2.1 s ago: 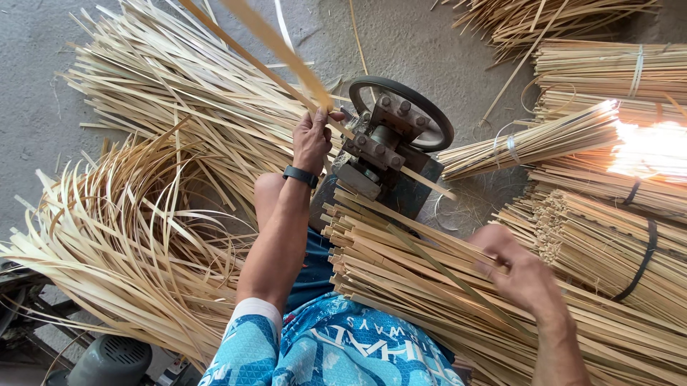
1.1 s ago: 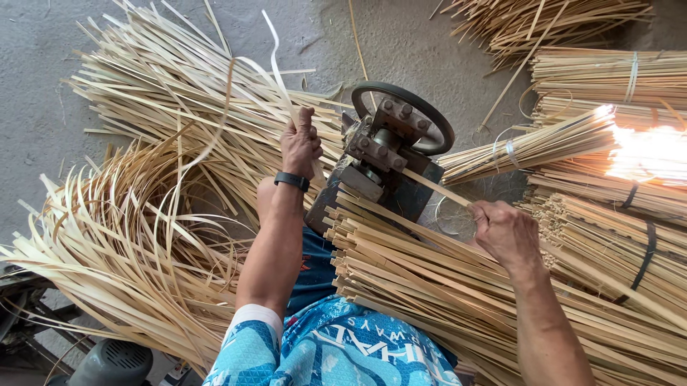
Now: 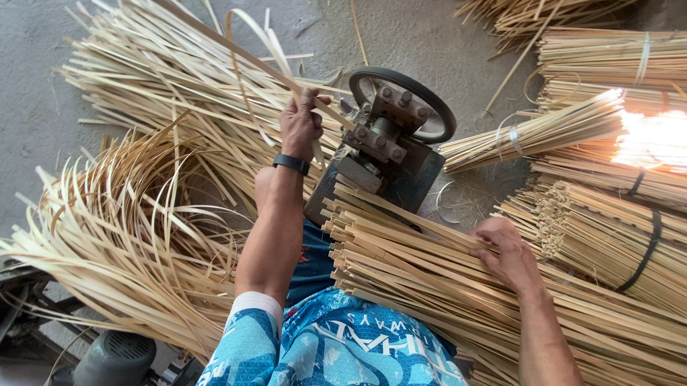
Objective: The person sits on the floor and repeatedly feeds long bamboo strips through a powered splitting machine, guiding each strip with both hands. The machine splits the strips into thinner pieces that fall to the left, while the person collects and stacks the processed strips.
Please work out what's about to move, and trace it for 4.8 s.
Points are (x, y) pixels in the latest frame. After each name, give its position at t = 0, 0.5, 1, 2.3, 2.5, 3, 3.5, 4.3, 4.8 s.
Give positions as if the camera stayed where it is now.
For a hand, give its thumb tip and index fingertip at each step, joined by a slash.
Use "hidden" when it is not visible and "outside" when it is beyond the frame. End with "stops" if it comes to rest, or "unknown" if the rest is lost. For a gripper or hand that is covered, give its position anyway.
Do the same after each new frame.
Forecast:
bunch of thin pale split bamboo strips: (288, 75) (257, 78) (283, 77) (293, 70) (291, 72) (262, 78) (294, 76) (301, 79) (302, 75)
long flat bamboo strip: hidden (539, 256) (557, 249) (308, 98) (230, 42) hidden hidden hidden hidden
long flat bamboo strip: hidden hidden hidden hidden hidden (561, 248) (483, 203) (234, 41) hidden
left hand: (306, 90)/(317, 94) (271, 91)/(285, 89) (296, 96)/(311, 96) (316, 97)/(327, 101) (316, 97)/(327, 100) (276, 91)/(297, 92) (316, 99)/(325, 109) (318, 92)/(328, 99) (318, 92)/(328, 98)
right hand: (476, 255)/(483, 240) (532, 253)/(524, 252) (559, 247)/(560, 248) (505, 227)/(509, 226) (474, 248)/(476, 244) (568, 252)/(571, 255) (534, 231)/(555, 255) (474, 266)/(480, 263) (544, 263)/(560, 267)

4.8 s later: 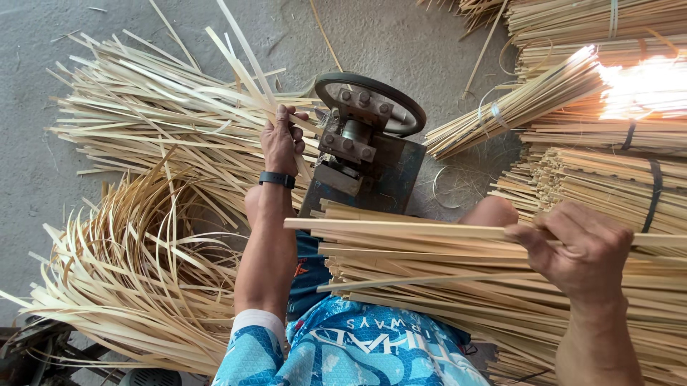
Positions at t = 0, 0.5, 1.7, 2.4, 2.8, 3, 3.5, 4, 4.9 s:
bunch of thin pale split bamboo strips: (262, 94) (223, 96) (256, 93) (229, 101) (262, 97) (268, 93) (258, 91) (240, 93) (219, 102)
long flat bamboo strip: (505, 233) (528, 211) (173, 68) hidden hidden hidden hidden hidden hidden
long flat bamboo strip: hidden hidden hidden (553, 218) (509, 200) (446, 185) (221, 93) (141, 79) hidden
left hand: (280, 108)/(292, 111) (236, 113)/(259, 111) (282, 112)/(289, 117) (249, 119)/(271, 122) (291, 116)/(302, 125) (290, 115)/(301, 121) (279, 105)/(291, 112) (260, 105)/(271, 108) (233, 111)/(256, 110)
right hand: (517, 235)/(539, 236) (515, 208)/(531, 214) (476, 228)/(479, 224) (566, 227)/(576, 227) (518, 209)/(531, 214) (529, 212)/(548, 226) (463, 220)/(464, 211) (486, 233)/(482, 223) (545, 230)/(556, 226)

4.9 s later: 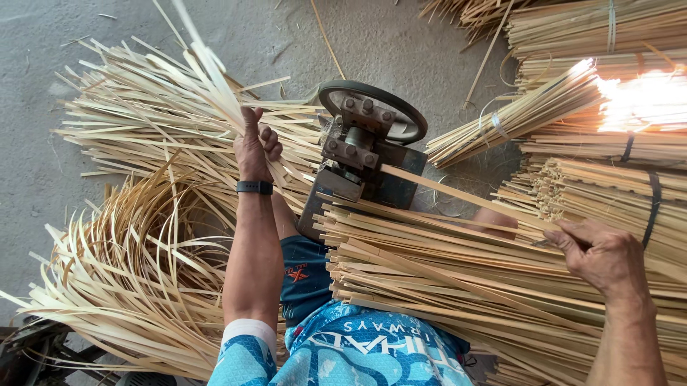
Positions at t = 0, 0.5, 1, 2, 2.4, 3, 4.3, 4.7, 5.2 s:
bunch of thin pale split bamboo strips: (225, 102) (251, 104) (256, 99) (225, 104) (244, 105) (249, 101) (221, 100) (252, 114) (250, 106)
long flat bamboo strip: (553, 228) (488, 200) (299, 133) hidden hidden hidden hidden hidden hidden
long flat bamboo strip: hidden hidden hidden (558, 229) (519, 217) (339, 149) hidden hidden hidden
long flat bamboo strip: hidden hidden hidden hidden hidden hidden (520, 217) (431, 191) (261, 116)
left hand: (239, 112)/(261, 111) (285, 118)/(289, 125) (284, 118)/(295, 124) (244, 110)/(262, 116) (277, 119)/(284, 122) (281, 116)/(291, 123) (264, 119)/(268, 126) (295, 126)/(288, 131) (287, 118)/(292, 123)
right hand: (546, 236)/(557, 232) (497, 216)/(520, 219) (506, 215)/(519, 214) (558, 237)/(563, 232) (497, 219)/(507, 211) (511, 219)/(539, 233) (508, 216)/(511, 217) (510, 216)/(526, 231) (481, 224)/(481, 228)

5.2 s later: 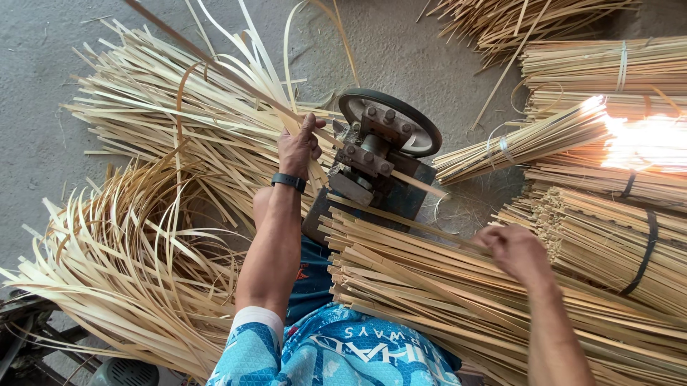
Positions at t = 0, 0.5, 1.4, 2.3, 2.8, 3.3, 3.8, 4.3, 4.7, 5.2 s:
bunch of thin pale split bamboo strips: (275, 99) (254, 95) (261, 108) (274, 111) (272, 107) (240, 106) (253, 104) (273, 104) (282, 107) (278, 102)
long flat bamboo strip: hidden (541, 260) (573, 250) (392, 177) (254, 95) hidden hidden hidden hidden hidden
long flat bamboo strip: hidden hidden hidden hidden hidden (529, 248) (548, 240) (522, 228) (407, 180) (255, 93)
left hand: (310, 115)/(314, 120) (285, 112)/(291, 120) (294, 120)/(296, 123) (308, 121)/(316, 127) (304, 119)/(311, 127) (264, 109)/(271, 117) (270, 118)/(280, 107) (304, 127)/(303, 117) (307, 117)/(320, 124) (307, 116)/(322, 124)
right hand: (488, 239)/(486, 243) (548, 268)/(546, 267) (581, 245)/(611, 284) (518, 229)/(548, 258) (475, 261)/(476, 258) (533, 254)/(530, 251) (556, 244)/(564, 249) (517, 229)/(519, 231) (543, 236)/(565, 236) (482, 256)/(485, 252)

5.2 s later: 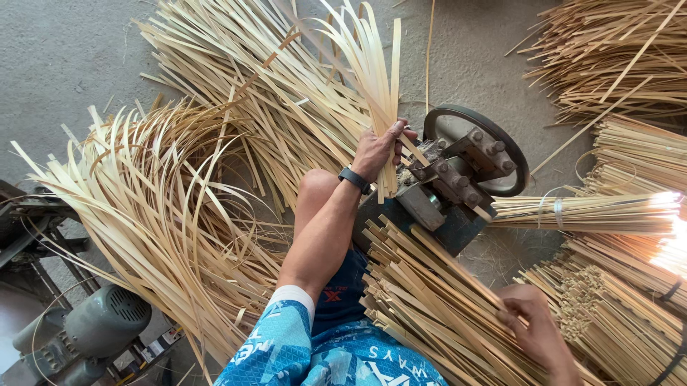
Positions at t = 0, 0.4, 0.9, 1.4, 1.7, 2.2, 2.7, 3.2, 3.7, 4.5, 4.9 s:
bunch of thin pale split bamboo strips: (378, 96) (366, 90) (343, 85) (362, 87) (364, 87) (384, 92) (384, 88) (369, 82) (360, 85) (369, 90) (369, 89)
long flat bamboo strip: hidden hidden (561, 334) (567, 324) (589, 317) (524, 247) (399, 125) hidden hidden hidden hidden
long flat bamboo strip: hidden hidden hidden hidden hidden hidden hidden (598, 328) (610, 332) (587, 312) (590, 307)
left hand: (402, 120)/(410, 132) (387, 111)/(396, 115) (361, 99)/(373, 100) (383, 111)/(382, 115) (391, 119)/(389, 113) (413, 113)/(415, 122) (404, 114)/(404, 121) (389, 103)/(393, 110) (380, 106)/(382, 111) (395, 119)/(393, 112) (393, 119)/(392, 112)
right hand: (508, 312)/(511, 308) (521, 322)/(524, 316) (561, 333)/(557, 332) (587, 330)/(586, 325) (595, 317)/(596, 324) (580, 298)/(591, 321) (525, 286)/(535, 289) (592, 323)/(580, 321) (606, 328)/(612, 329) (573, 302)/(578, 301) (593, 310)/(592, 312)

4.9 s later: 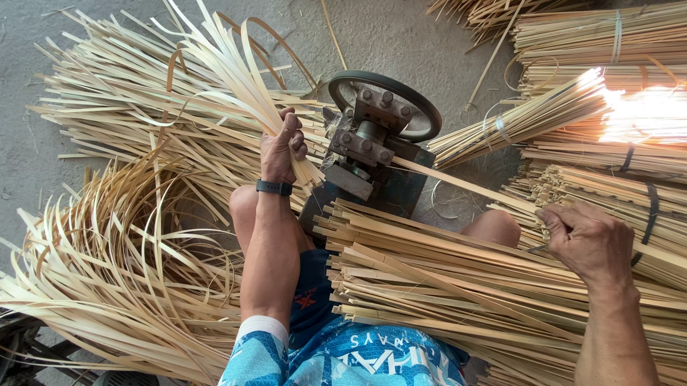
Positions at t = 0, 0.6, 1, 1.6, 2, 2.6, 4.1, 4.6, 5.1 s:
bunch of thin pale split bamboo strips: (255, 96) (258, 96) (260, 98) (262, 98) (241, 93) (262, 99) (256, 95) stops
long flat bamboo strip: (542, 213) (533, 216) (403, 170) (235, 85) hidden hidden hidden hidden hidden
long flat bamboo strip: hidden hidden hidden hidden (568, 228) (444, 185) hidden hidden hidden
long flat bamboo strip: hidden hidden hidden hidden hidden hidden (508, 208) (343, 142) (239, 89)
left hand: (290, 116)/(291, 109) (296, 119)/(291, 106) (294, 113)/(304, 117) (294, 110)/(302, 114) (266, 105)/(281, 105) (293, 112)/(300, 115) (286, 107)/(292, 112) stops
right hand: (545, 216)/(546, 217) (503, 215)/(508, 205) (518, 214)/(536, 231) (471, 242)/(473, 243) (572, 230)/(579, 237) (516, 216)/(528, 221) (490, 214)/(498, 205) (506, 215)/(525, 215) (479, 250)/(477, 250)

